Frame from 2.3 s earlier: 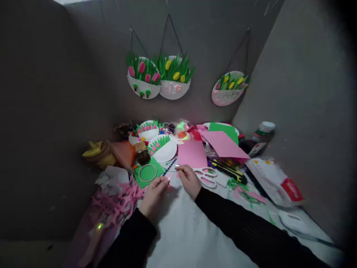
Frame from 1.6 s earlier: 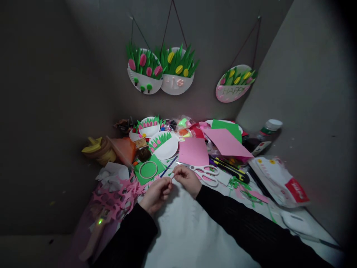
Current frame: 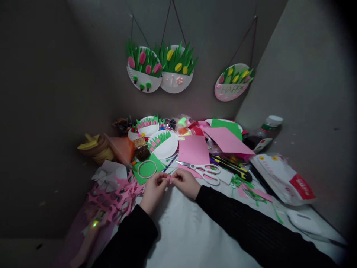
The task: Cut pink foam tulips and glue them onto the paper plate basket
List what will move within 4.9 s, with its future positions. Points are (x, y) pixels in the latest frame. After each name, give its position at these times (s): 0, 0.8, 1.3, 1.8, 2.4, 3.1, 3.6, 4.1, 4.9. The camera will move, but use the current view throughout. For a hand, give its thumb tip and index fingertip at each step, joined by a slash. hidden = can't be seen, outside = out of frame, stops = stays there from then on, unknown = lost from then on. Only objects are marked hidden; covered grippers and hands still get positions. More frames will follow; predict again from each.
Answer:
paper plate basket with green grass and pink tulips: (163, 144) (163, 144) (163, 144) (163, 144) (163, 144) (163, 144) (163, 144) (163, 144) (163, 129)
left hand: (170, 178)/(169, 178) (171, 180)/(171, 179) (171, 180)/(170, 180) (172, 180)/(167, 179) (176, 181)/(173, 182) (173, 180)/(171, 186) (170, 178)/(169, 183) (172, 180)/(169, 187) (167, 180)/(167, 187)
right hand: (171, 178)/(172, 182) (171, 178)/(173, 182) (171, 179)/(173, 182) (173, 177)/(174, 179) (175, 173)/(177, 177) (173, 172)/(176, 177) (170, 178)/(172, 183) (171, 169)/(166, 166) (172, 133)/(163, 130)

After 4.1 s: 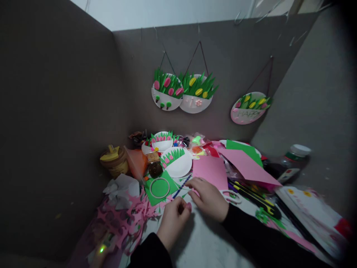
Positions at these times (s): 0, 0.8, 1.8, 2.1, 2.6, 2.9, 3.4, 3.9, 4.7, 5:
small pink foam tulip: (189, 207) (184, 202) (198, 211) (200, 216) (199, 208) (200, 211) (200, 212) (200, 211) (200, 209) (201, 207)
paper plate basket with green grass and pink tulips: (177, 162) (181, 145) (189, 195) stops
left hand: (189, 204)/(187, 211) (185, 202)/(185, 211) (198, 210)/(196, 218) (200, 211)/(198, 220) (198, 207)/(198, 216) (199, 209)/(198, 216) (201, 210)/(200, 215) (201, 208)/(198, 215) (201, 209)/(198, 220) (201, 213)/(201, 215)
right hand: (190, 190)/(183, 186) (191, 150)/(181, 147) (198, 215)/(201, 217) (196, 217)/(202, 220) (199, 204)/(203, 215) (199, 207)/(202, 216) (199, 209)/(202, 216) (198, 210)/(204, 218) (202, 210)/(204, 216) (203, 206)/(207, 213)

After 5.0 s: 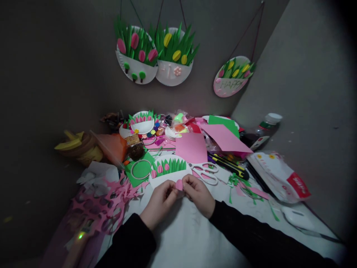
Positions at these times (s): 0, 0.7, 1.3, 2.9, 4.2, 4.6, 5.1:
small pink foam tulip: (179, 185) (179, 189) (182, 181) (178, 195) (203, 180) stops
pink hot glue gun: (79, 240) (79, 240) (79, 240) (17, 258) (177, 191) stops
left hand: (179, 189)/(179, 192) (177, 187)/(178, 192) (177, 191)/(176, 195) outside (183, 206)/(185, 192) (184, 207)/(191, 190) (184, 208)/(191, 185)
right hand: (181, 183)/(185, 188) (180, 189)/(183, 193) (185, 181)/(187, 185) (182, 195)/(185, 197) (199, 183)/(199, 182) stops

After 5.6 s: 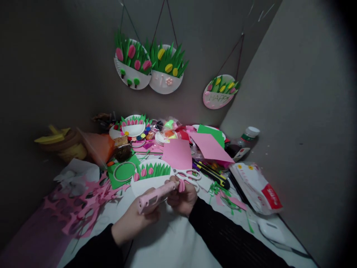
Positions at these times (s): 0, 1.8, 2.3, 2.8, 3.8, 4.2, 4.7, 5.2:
small pink foam tulip: (181, 186) (183, 182) (177, 180) (176, 178) (169, 171) (169, 170) (170, 170) (168, 168)
paper plate basket with green grass and pink tulips: (152, 178) (152, 178) (152, 178) (152, 178) (158, 179) (159, 180) (160, 183) (158, 179)
pink hot glue gun: (156, 197) hidden (96, 217) (27, 245) (31, 242) stops
right hand: (178, 188)/(177, 188) (179, 183)/(180, 185) (175, 182)/(177, 185) (175, 179)/(178, 180) (172, 171)/(172, 175) (172, 170)/(172, 174) (172, 170)/(172, 173) (174, 168)/(172, 166)

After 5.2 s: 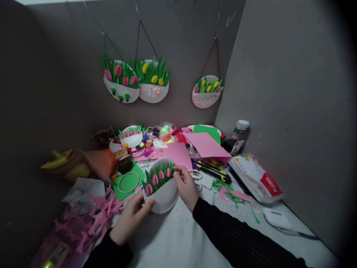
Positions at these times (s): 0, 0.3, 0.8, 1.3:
small pink foam tulip: (168, 173) (168, 173) (164, 171) (159, 175)
left hand: (156, 200)/(160, 195) (154, 197)/(157, 193) (150, 195)/(152, 193) (137, 192)/(132, 197)
right hand: (174, 172)/(172, 171) (173, 179)/(166, 172) (174, 184)/(166, 169) (173, 178)/(176, 168)

